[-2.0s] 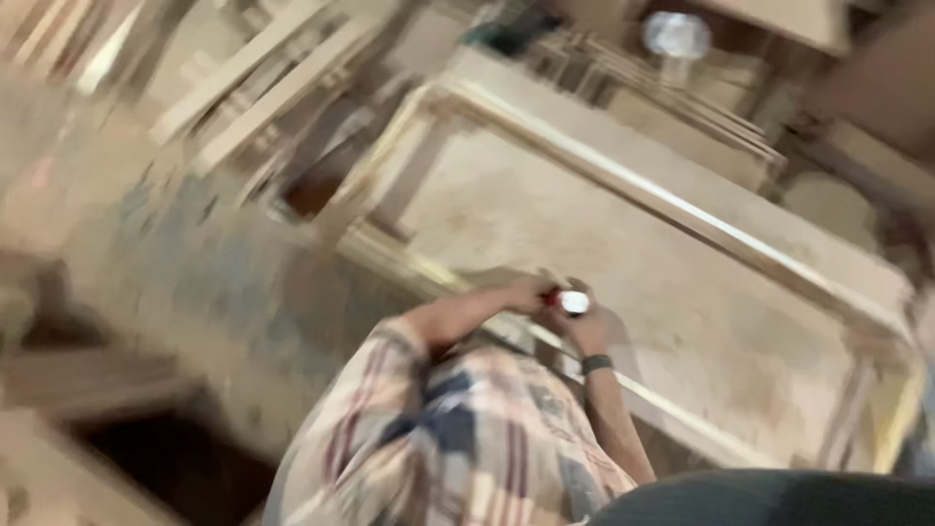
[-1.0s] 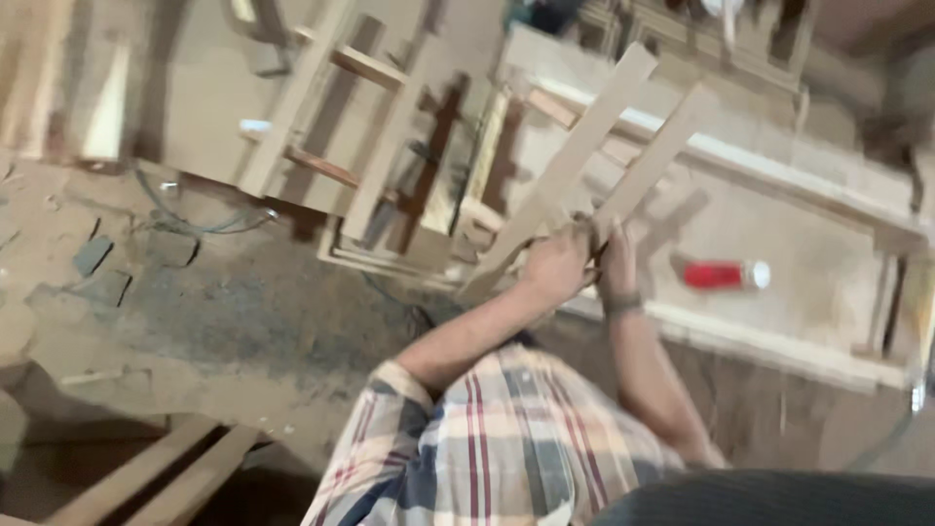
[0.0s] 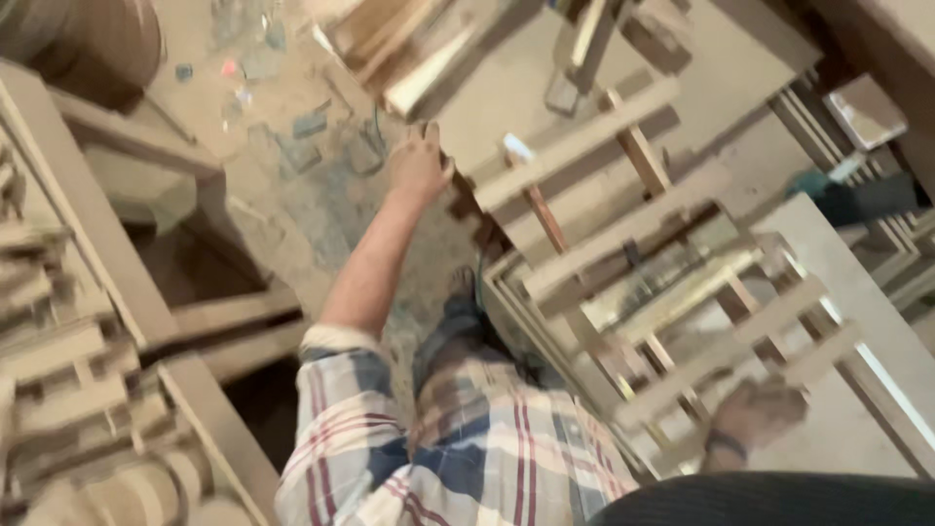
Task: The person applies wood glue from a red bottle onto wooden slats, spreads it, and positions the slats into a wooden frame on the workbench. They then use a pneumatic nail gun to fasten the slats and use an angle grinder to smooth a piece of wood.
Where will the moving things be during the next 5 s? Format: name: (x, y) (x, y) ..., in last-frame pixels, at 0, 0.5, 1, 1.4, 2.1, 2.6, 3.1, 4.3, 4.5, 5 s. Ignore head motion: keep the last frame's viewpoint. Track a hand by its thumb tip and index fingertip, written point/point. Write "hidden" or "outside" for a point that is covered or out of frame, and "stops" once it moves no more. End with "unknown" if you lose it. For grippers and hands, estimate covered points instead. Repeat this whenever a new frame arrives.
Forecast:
bundle of wooden slats: (435, 66) (468, 28) (480, 36) (492, 62) (455, 152) (646, 297) (779, 476) outside outside outside
pale wooden slat: hidden hidden hidden (482, 45) (532, 162) stops
left hand: (453, 160)/(432, 121) (436, 122)/(416, 73) (450, 122)/(415, 68) (461, 148)/(436, 102) (430, 259)/(462, 238) (536, 308)/(571, 308) (662, 417)/(661, 405) outside/(857, 513) outside outside
right hand: (750, 379)/(802, 392) (692, 361)/(703, 355) (618, 290)/(625, 287) (560, 264)/(565, 259) (462, 232)/(487, 202) (611, 363)/(613, 329) (763, 502)/(755, 457) (779, 489)/(787, 465) (778, 501)/(862, 490) (853, 495)/(817, 460)

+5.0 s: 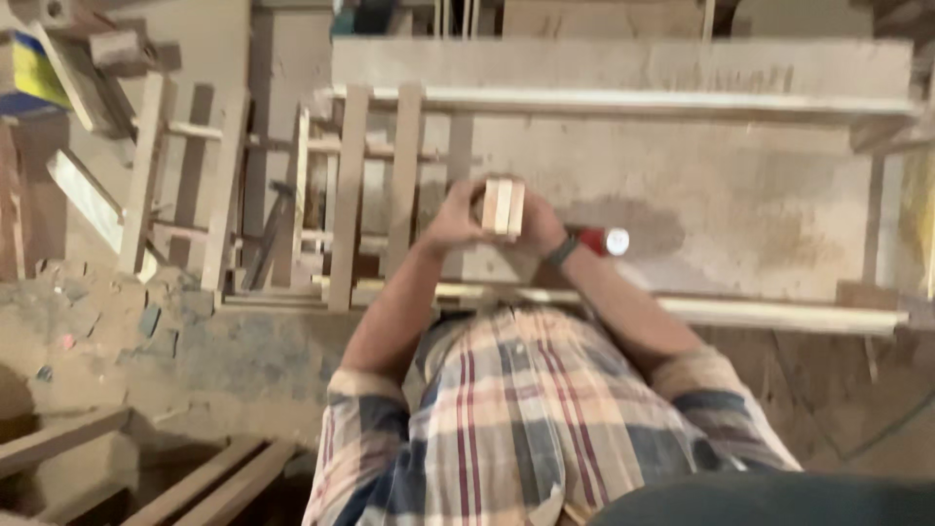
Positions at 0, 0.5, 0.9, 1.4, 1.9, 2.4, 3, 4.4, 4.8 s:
red glue bottle: (599, 241) (599, 241) (599, 241) (589, 241) (649, 237) (600, 272) (582, 287) (517, 327) (640, 264)
bundle of wooden slats: (503, 209) (499, 198) (503, 240) (458, 288) (478, 315) (467, 327) (466, 330) (463, 325) (453, 307)
left hand: (515, 239)/(517, 182) (504, 241)/(509, 181) (483, 255)/(483, 216) (464, 317)/(441, 275) (462, 346)/(457, 302) (460, 362)/(440, 322) (454, 364)/(436, 324) (452, 361)/(436, 319) (443, 347)/(424, 303)
right hand: (518, 182)/(489, 184) (482, 244)/(484, 195) (514, 287)/(522, 208) (601, 210)/(596, 204) (645, 271)/(684, 190) (609, 298)/(651, 222) (605, 307)/(650, 241) (595, 335)/(641, 257) (716, 244)/(688, 236)

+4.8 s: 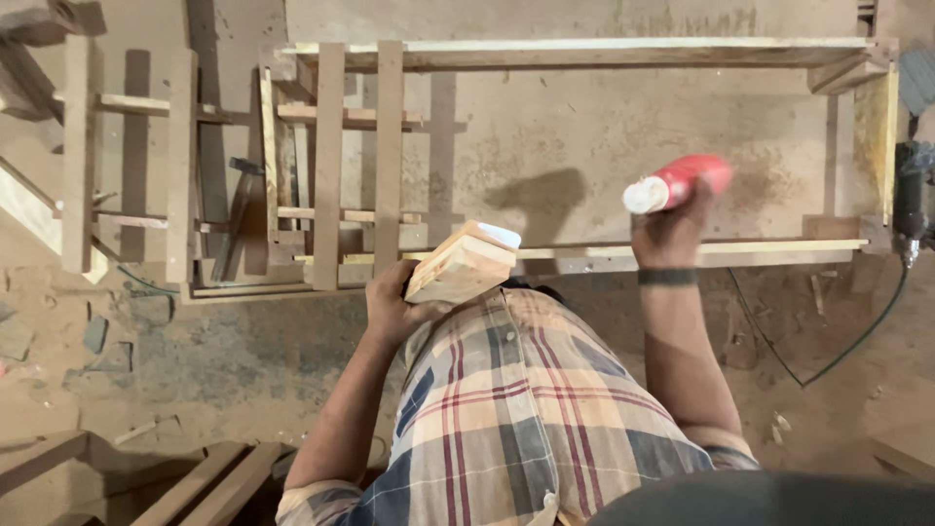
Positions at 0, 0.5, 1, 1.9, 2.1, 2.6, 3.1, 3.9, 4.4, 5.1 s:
red glue bottle: (679, 183) (663, 198) stops
bundle of wooden slats: (459, 267) (442, 261) (455, 243) (472, 217) (468, 195) (377, 126) (363, 104) (362, 100) (372, 94) (376, 99)
left hand: (454, 308)/(427, 267) (418, 293)/(436, 264) (438, 260)/(447, 243) (462, 250)/(434, 220) (459, 241)/(425, 215) (377, 152)/(399, 173) (271, 128)/(319, 57) (269, 122)/(307, 66) (296, 116)/(357, 61) (296, 118)/(333, 75)
right hand: (713, 176)/(684, 173) (603, 187)/(603, 179) (527, 307)/(496, 251) (528, 254)/(509, 179) (558, 239)/(551, 174) (542, 257)/(539, 183) (482, 207)/(552, 141) (522, 194)/(540, 154) (567, 126)/(588, 63) (538, 176)/(577, 130)

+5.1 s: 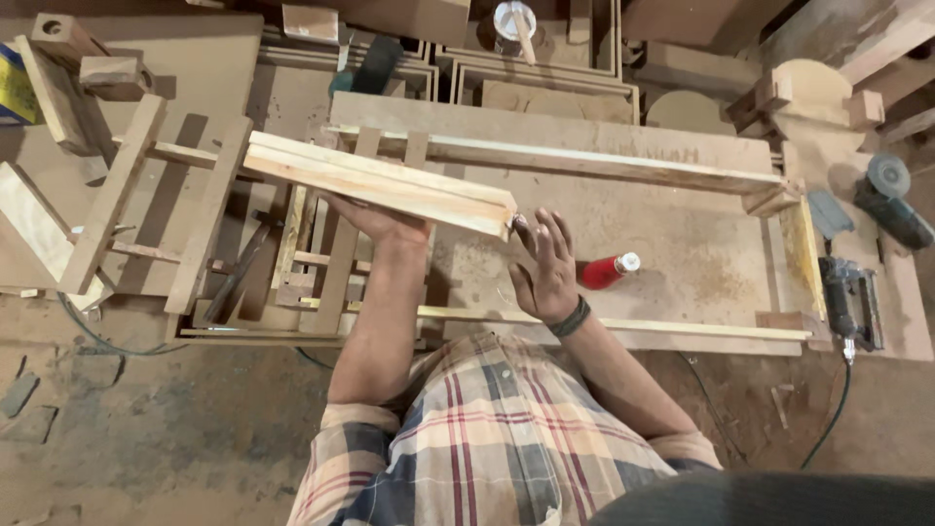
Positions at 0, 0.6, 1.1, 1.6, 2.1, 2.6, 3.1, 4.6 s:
red glue bottle: (608, 270) (608, 270) (608, 270) (612, 266) (602, 249) (670, 225) (655, 189) (664, 172)
bundle of wooden slats: (380, 184) (375, 194) (385, 219) (357, 234) (353, 238) (370, 221) (360, 204) (368, 197)
left hand: (310, 187)/(347, 162) (300, 204)/(339, 167) (316, 219)/(380, 193) (296, 237)/(358, 212) (293, 248)/(331, 217) (306, 228)/(352, 187) (298, 223)/(368, 185) (302, 205)/(346, 159)
right hand: (510, 259)/(542, 222) (487, 293)/(527, 251) (512, 289)/(519, 242) (579, 280)/(621, 259) (592, 269)/(581, 250) (673, 236)/(661, 207) (631, 237)/(647, 181) (683, 216)/(692, 147)

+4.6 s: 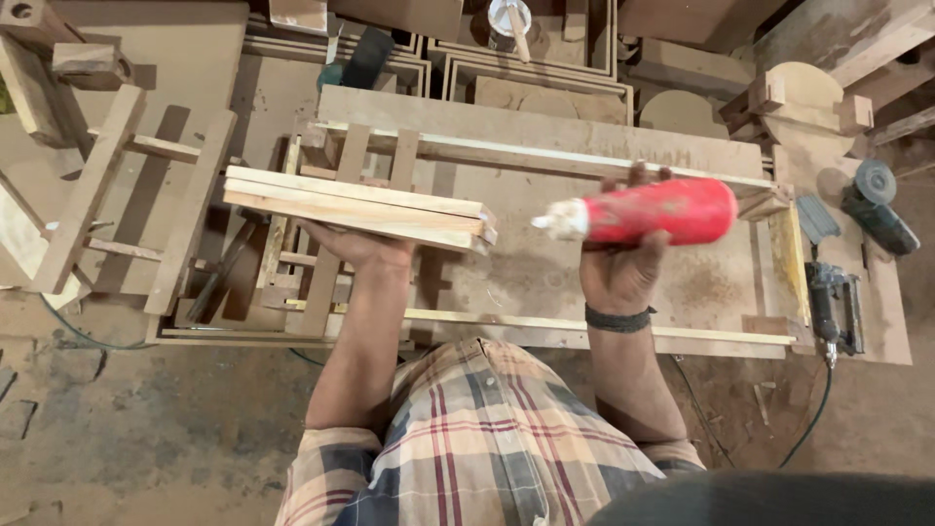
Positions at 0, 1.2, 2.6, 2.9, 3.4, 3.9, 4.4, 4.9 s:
red glue bottle: (646, 213) (603, 300) (610, 210) (601, 137) (610, 93) (604, 104) stops
bundle of wooden slats: (356, 209) (365, 209) (322, 189) (222, 285) (376, 273) (478, 135) (604, 169) (810, 224)
left hand: (289, 217)/(334, 171) (313, 217)/(351, 167) (264, 239)/(286, 186) (230, 323)/(164, 345) (364, 349)/(309, 355) (457, 225)/(425, 239) (467, 247)/(455, 230) (393, 279)/(363, 266)
right hand: (666, 245)/(678, 173) (561, 329)/(637, 269) (630, 205)/(604, 199) (618, 122)/(603, 123) (627, 78)/(601, 84) (563, 236)/(555, 235) (581, 242)/(588, 224) (767, 252)/(763, 253)

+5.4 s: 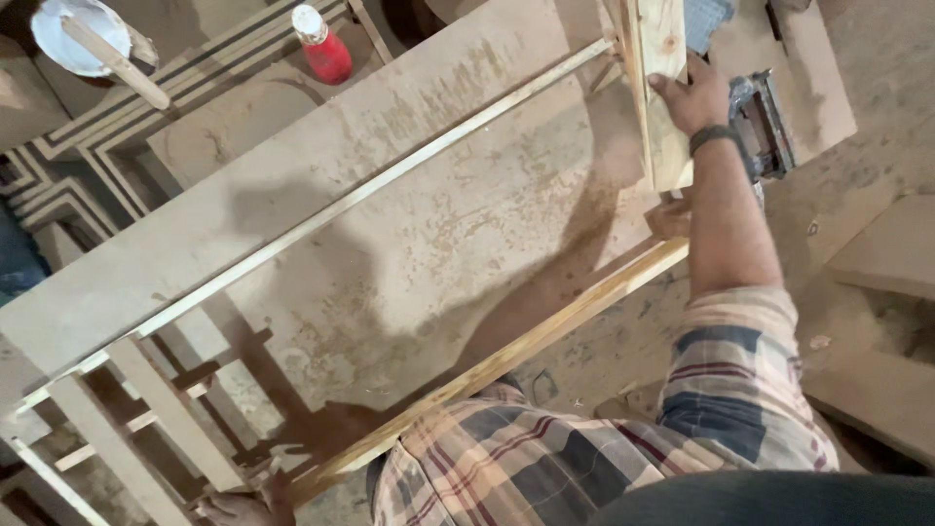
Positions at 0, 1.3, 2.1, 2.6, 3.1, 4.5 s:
ladder-like wooden spacer jig: (153, 446) (192, 437) (203, 420) (185, 440) (187, 431) (187, 431)
bundle of wooden slats: (660, 80) (644, 122) stops
pale wooden slat: hidden (371, 363) (264, 345) (259, 365) (277, 369) (255, 359)
left hand: (265, 459)/(198, 488) (213, 450)/(126, 466) (212, 444)/(140, 453) (199, 441)/(115, 453) (283, 375)/(271, 351) (275, 378)/(270, 363)
right hand: (653, 72)/(674, 42) (374, 384)/(365, 337) (248, 360)/(244, 318) (245, 391)/(246, 329) (335, 449)/(320, 384) (325, 443)/(313, 381)

